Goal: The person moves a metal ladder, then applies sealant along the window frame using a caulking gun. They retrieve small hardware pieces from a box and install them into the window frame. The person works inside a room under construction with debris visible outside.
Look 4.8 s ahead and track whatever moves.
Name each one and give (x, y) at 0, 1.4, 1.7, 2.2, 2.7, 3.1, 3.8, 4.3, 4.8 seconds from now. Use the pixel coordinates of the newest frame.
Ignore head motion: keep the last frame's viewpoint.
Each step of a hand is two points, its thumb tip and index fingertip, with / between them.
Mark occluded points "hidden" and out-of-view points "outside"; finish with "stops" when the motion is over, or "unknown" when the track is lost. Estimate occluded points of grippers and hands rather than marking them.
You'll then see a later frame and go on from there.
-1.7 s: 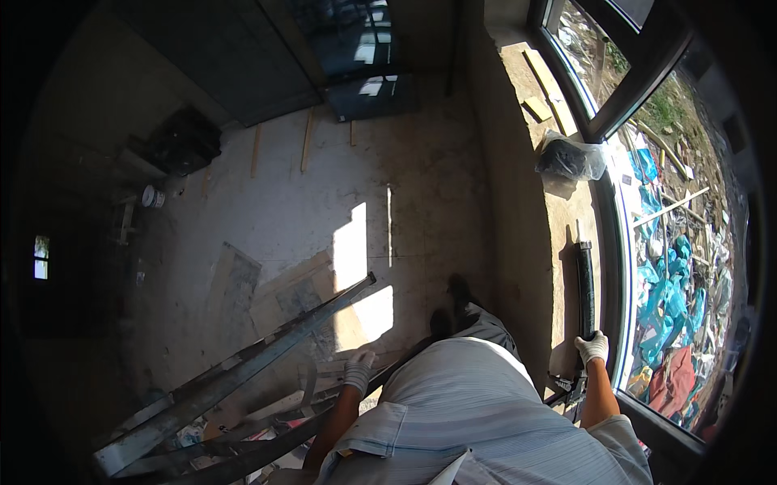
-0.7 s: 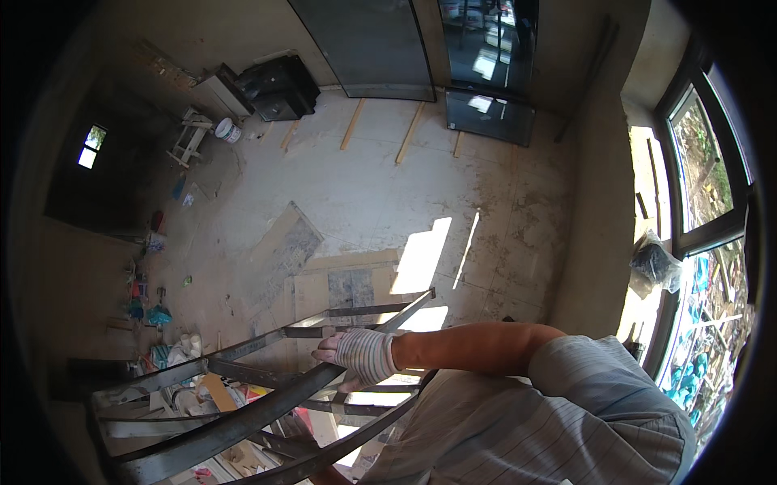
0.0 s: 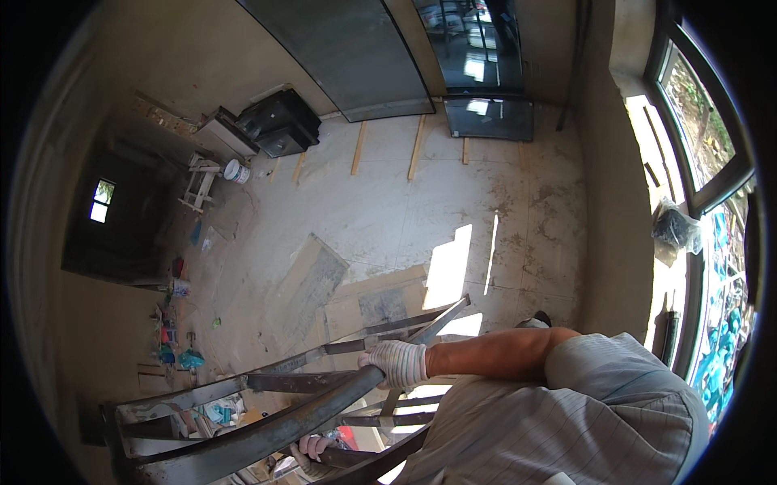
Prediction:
metal ladder: (279, 415) (482, 62) (493, 43) (505, 43) (517, 48) (529, 44) (518, 41) (502, 35) (467, 66)
left hand: (288, 444)/(299, 452) (393, 118)/(398, 133) (413, 88)/(420, 94) (425, 89)/(433, 95) (446, 106)/(451, 111) (457, 97)/(467, 102) (467, 87)/(472, 92) (448, 95)/(460, 98) (373, 118)/(388, 121)
right hand: (379, 388)/(366, 373) (538, 101)/(539, 87) (540, 89)/(540, 76) (545, 75)/(545, 68) (560, 89)/(560, 78) (564, 92)/(564, 80) (575, 87)/(590, 71) (559, 73)/(558, 59) (527, 109)/(529, 83)

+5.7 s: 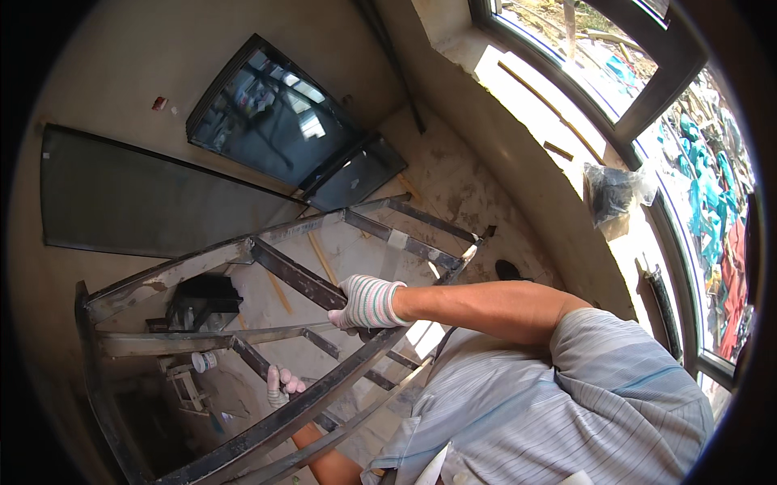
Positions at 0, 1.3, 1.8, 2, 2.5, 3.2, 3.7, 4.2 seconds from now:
metal ladder: (279, 333) (269, 217) (287, 223) (287, 223) (287, 223) (287, 223) hidden hidden
left hand: (269, 370)/(274, 371) (227, 268)/(237, 260) (396, 340)/(399, 340) (446, 302)/(443, 305) (487, 167)/(478, 164) outside unknown
right hand: (329, 319)/(343, 318) (308, 195)/(319, 204) (475, 34)/(476, 30) outside outside (598, 2)/outside (624, 35)/outside (607, 35)/(617, 3)

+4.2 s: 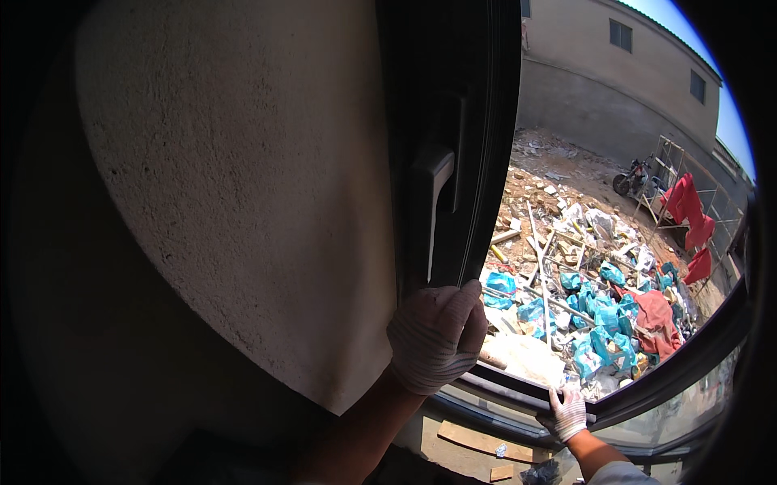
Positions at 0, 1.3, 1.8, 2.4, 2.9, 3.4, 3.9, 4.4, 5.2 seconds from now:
black window trim strip: hidden hidden hidden hidden hidden hidden hidden (509, 426) (511, 476)
left hand: (472, 308)/(481, 286) (447, 164)/(435, 142) (454, 173)/(436, 142) (454, 173)/(434, 143) (445, 166)/(430, 141) (432, 158)/(415, 130) (445, 148)/(429, 131) (443, 154)/(424, 149) (302, 419)/(296, 414)

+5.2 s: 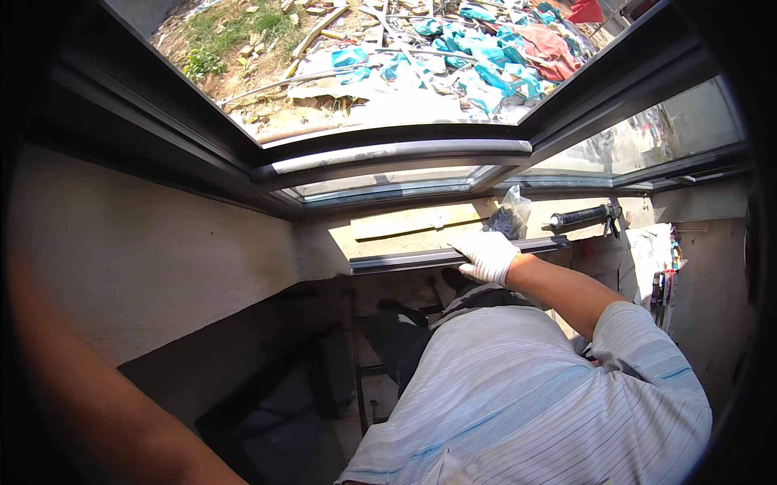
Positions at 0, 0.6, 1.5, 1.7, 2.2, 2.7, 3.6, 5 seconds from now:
black caulking gun: (584, 218) (584, 218) (584, 218) (584, 218) (584, 218) (584, 218) (591, 213) (600, 238)
black window trim strip: (459, 255) (445, 259) (400, 241) (398, 238) (399, 240) (416, 253) stops
right hand: (461, 267)/(449, 239) (433, 264)/(431, 255) (398, 248)/(394, 244) (394, 242)/(389, 239) (395, 237)/(389, 231) (473, 272)/(469, 265) (568, 222)/(564, 214) (578, 255)/(581, 253)

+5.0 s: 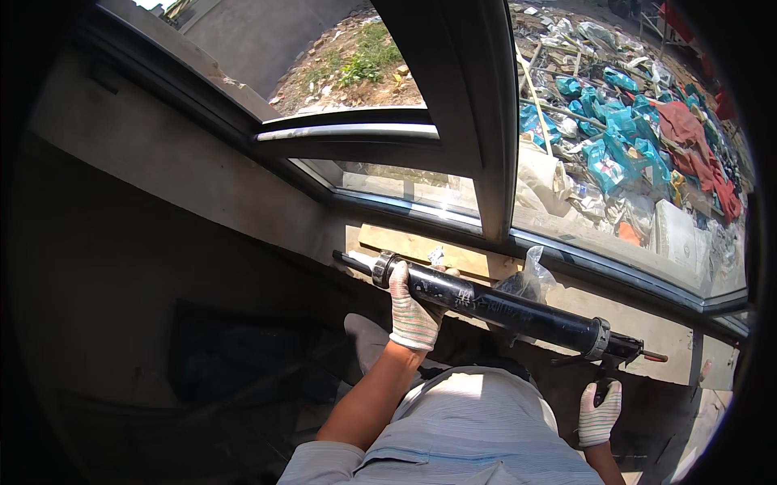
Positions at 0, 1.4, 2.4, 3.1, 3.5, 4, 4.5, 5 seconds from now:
right hand: (593, 387)/(599, 386) (140, 44)/(212, 7) unknown

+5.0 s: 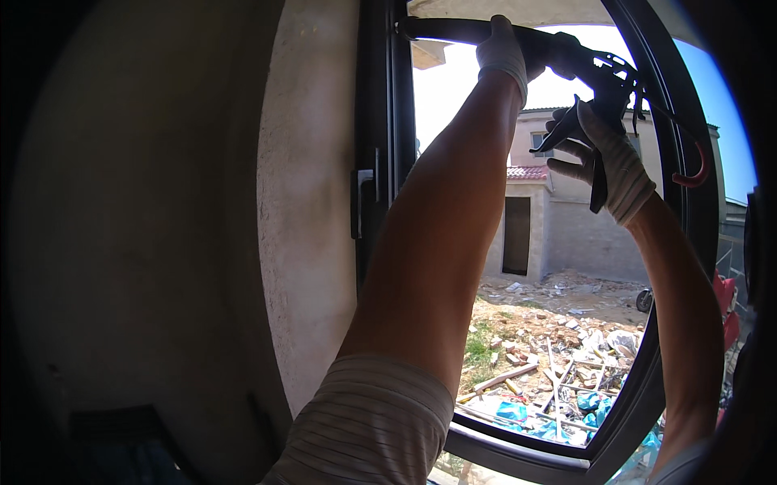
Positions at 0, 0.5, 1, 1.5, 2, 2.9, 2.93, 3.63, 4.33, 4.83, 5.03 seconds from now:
black caulking gun: (534, 46) (547, 93) (569, 205) (524, 345) (479, 428) (447, 472) (450, 473) (454, 476) outside outside outside
left hand: (502, 22)/(517, 39) (517, 54)/(533, 77) (577, 181)/(586, 207) (556, 327)/(569, 328) outside/(489, 467) outside outside/(374, 481) outside outside/(328, 472) (300, 483)/(301, 469) outside/(306, 478)
right hand: (585, 109)/(568, 119) (590, 184)/(576, 179) (576, 350)/(566, 326) (507, 474)/(520, 442) (527, 474)/(530, 430) (459, 458)/(457, 447) (461, 458)/(460, 448) (503, 460)/(494, 451) (518, 464)/(510, 457) (535, 460)/(526, 454) (540, 460)/(530, 455)

